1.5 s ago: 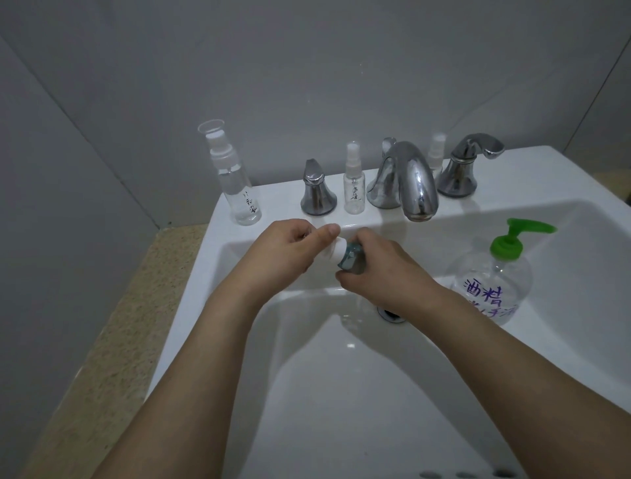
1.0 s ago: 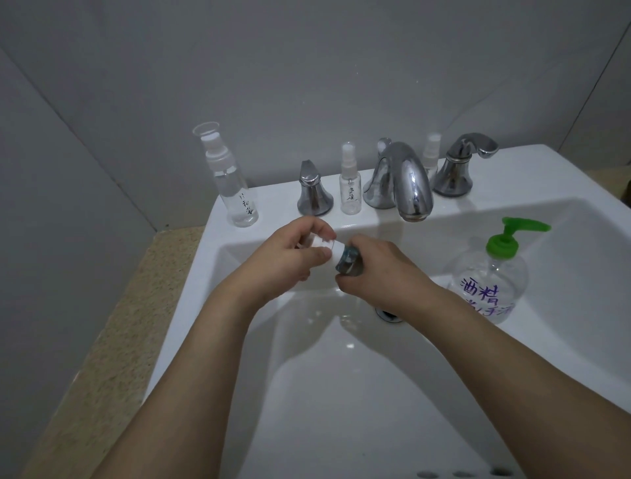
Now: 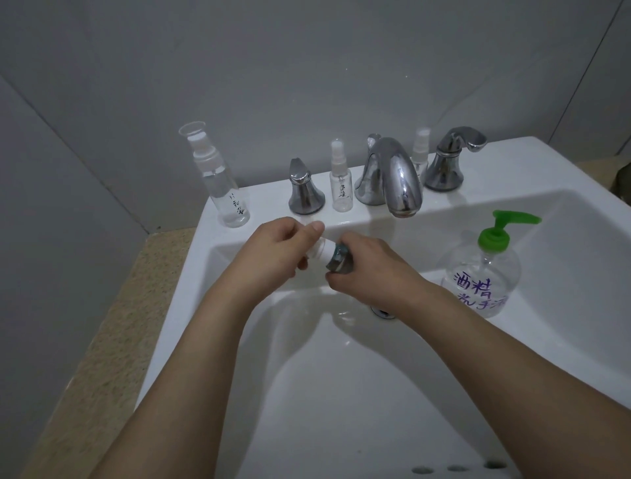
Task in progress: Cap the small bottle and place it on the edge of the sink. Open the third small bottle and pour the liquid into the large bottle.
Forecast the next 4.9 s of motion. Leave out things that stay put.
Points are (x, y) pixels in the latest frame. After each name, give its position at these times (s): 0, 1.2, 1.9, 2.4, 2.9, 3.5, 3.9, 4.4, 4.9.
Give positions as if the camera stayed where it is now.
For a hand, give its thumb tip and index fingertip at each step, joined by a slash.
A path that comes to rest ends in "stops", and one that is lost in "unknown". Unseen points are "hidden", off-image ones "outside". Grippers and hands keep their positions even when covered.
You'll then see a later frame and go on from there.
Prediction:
small bottle of blue liquid with white pump top: (334, 255) (335, 262) (323, 258) (322, 261) (308, 238) (262, 201) (264, 194) stops
small clear spray bottle body: (341, 191) (341, 191) (341, 191) (341, 191) (341, 191) (341, 191) (341, 191) (348, 202) (350, 210)
left hand: (318, 221)/(312, 244) (327, 245)/(317, 254) (310, 251)/(308, 256) (314, 252)/(311, 252) (306, 231)/(298, 225) (275, 208)/(256, 211) (269, 212)/(266, 207) (340, 152)/(337, 121) (335, 172)/(337, 163)
right hand: (329, 274)/(337, 263) (330, 279)/(337, 268) (319, 279)/(329, 250) (323, 283)/(334, 262) (307, 271)/(323, 233) (307, 285)/(314, 245) (324, 292)/(330, 260) (343, 279)/(352, 261) (339, 279)/(349, 261)

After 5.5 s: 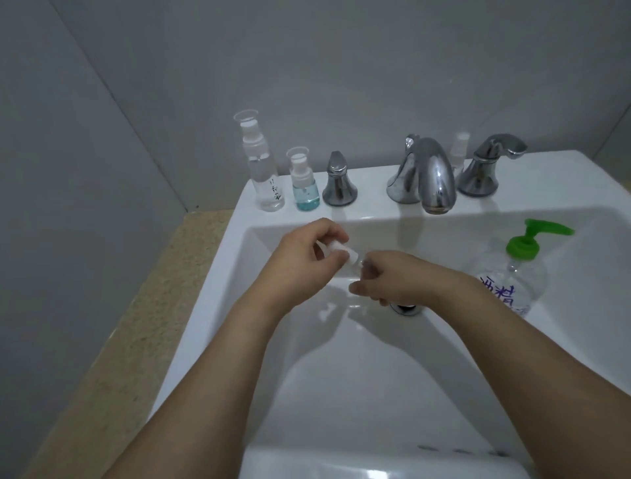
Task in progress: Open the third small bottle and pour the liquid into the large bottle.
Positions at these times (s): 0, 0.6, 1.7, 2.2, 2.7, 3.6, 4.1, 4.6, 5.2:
small clear spray bottle body: (363, 266) (363, 269) (371, 281) (376, 282) (374, 284) (544, 252) (536, 250) (532, 257) (536, 250)
white spray nozzle cap: (341, 251) (340, 254) (341, 225) (371, 190) (371, 194) hidden hidden hidden hidden
left hand: (344, 251)/(347, 241) (351, 248)/(339, 250) (344, 227)/(335, 246) (372, 198)/(367, 209) (326, 249)/(336, 259) (514, 199)/(496, 237) (513, 216)/(503, 246) (505, 217)/(489, 236) (506, 229)/(501, 244)
right hand: (347, 286)/(366, 283) (356, 286)/(373, 281) (376, 300)/(384, 294) (382, 299)/(390, 296) (401, 305)/(398, 311) (569, 279)/(564, 278) (564, 268)/(561, 264) (565, 274)/(560, 267) (563, 267)/(568, 262)

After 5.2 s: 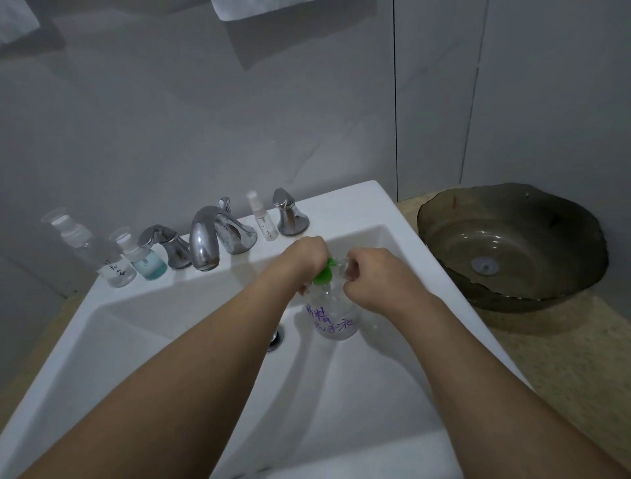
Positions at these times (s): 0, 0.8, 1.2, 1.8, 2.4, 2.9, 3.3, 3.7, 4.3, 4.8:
left hand: (313, 259)/(319, 271) (311, 257)/(314, 262) (318, 230)/(319, 266) (310, 242)/(313, 255) (313, 252)/(316, 261) (319, 237)/(321, 268) (312, 256)/(316, 264) (315, 233)/(322, 262) (313, 259)/(317, 262) (319, 236)/(321, 254)
right hand: (352, 282)/(349, 278) (349, 280)/(347, 271) (352, 273)/(344, 257) (352, 277)/(348, 266) (352, 275)/(345, 263) (352, 272)/(346, 265) (354, 275)/(347, 267) (354, 276)/(346, 269) (354, 278)/(347, 270) (350, 272)/(343, 264)

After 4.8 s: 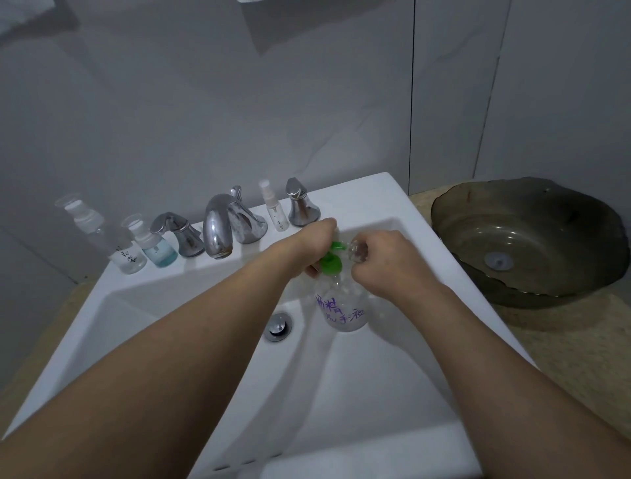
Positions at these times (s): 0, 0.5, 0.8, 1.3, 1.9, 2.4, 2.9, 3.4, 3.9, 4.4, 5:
left hand: (331, 227)/(332, 246) (321, 252)/(325, 250) (325, 243)/(333, 259) (324, 254)/(327, 251) (324, 244)/(331, 260) (321, 251)/(327, 257) (320, 248)/(325, 248) (331, 223)/(335, 246) (319, 252)/(322, 245) (329, 228)/(331, 246) (319, 250)/(325, 245)

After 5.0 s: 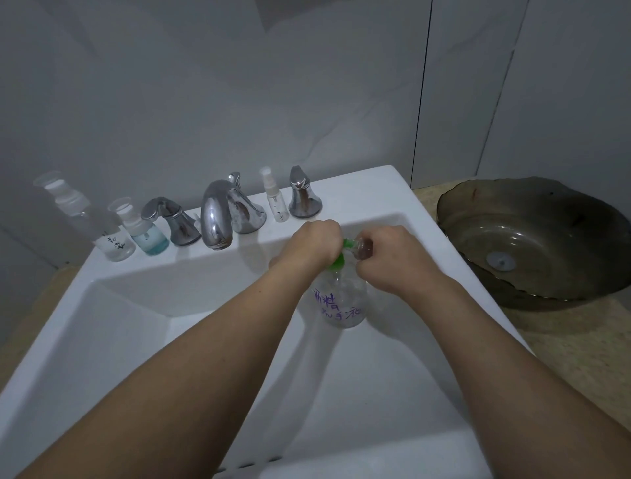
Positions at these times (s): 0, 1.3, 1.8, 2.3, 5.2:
left hand: (320, 243)/(326, 239) (327, 237)/(334, 253) (325, 241)/(335, 258) stops

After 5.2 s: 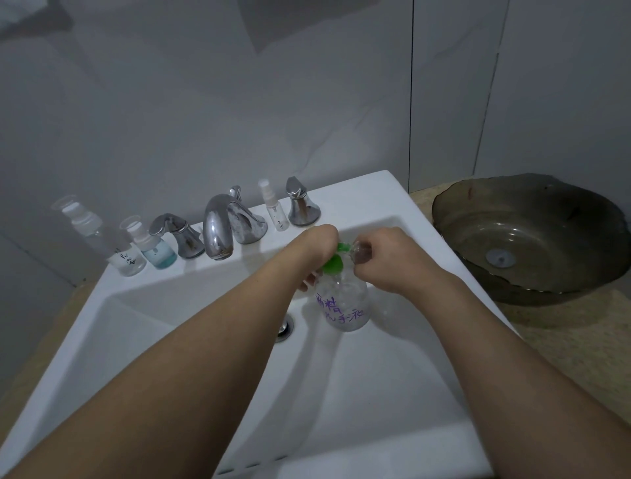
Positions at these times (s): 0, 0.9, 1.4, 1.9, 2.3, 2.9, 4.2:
left hand: (327, 245)/(333, 267) (321, 253)/(332, 268) (327, 244)/(335, 267) (321, 258)/(330, 270) (326, 245)/(334, 265) (322, 255)/(331, 269) (327, 244)/(333, 265)

